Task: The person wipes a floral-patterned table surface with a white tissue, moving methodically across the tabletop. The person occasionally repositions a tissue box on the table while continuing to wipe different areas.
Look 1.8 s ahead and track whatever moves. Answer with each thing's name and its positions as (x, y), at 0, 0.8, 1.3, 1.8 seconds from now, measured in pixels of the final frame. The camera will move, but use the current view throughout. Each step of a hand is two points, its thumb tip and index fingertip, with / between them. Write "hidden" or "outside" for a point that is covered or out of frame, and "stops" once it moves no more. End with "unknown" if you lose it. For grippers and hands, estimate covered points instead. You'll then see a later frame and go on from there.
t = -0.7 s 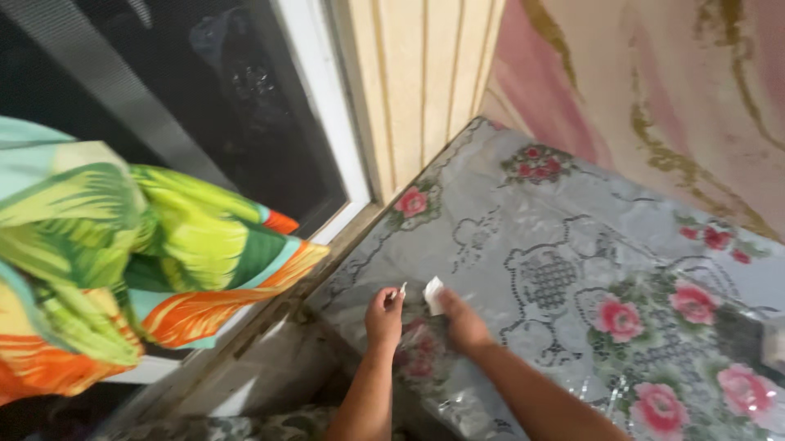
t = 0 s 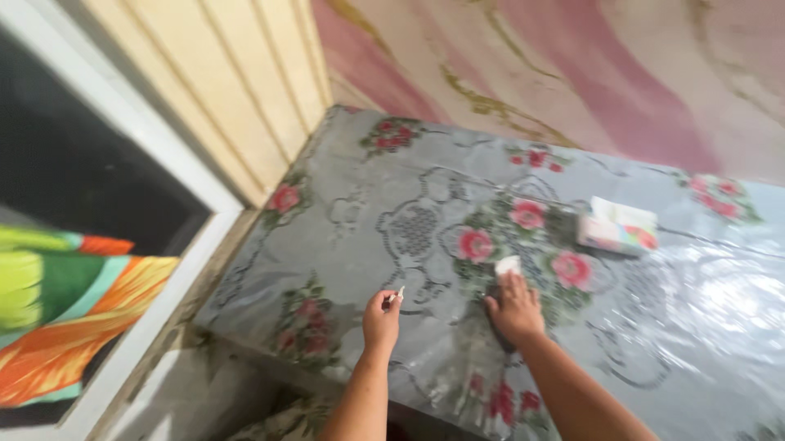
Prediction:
white wiping tissue: (508, 267) (607, 344) (614, 360) (609, 362)
small white paper scrap: (400, 294) (512, 329) (535, 335) (530, 338)
left hand: (399, 297)/(395, 295) (512, 332)/(509, 326) (534, 341)/(532, 336) (529, 344)/(524, 337)
right hand: (488, 300)/(508, 273) (606, 373)/(605, 350) (614, 387)/(613, 373) (614, 381)/(605, 364)

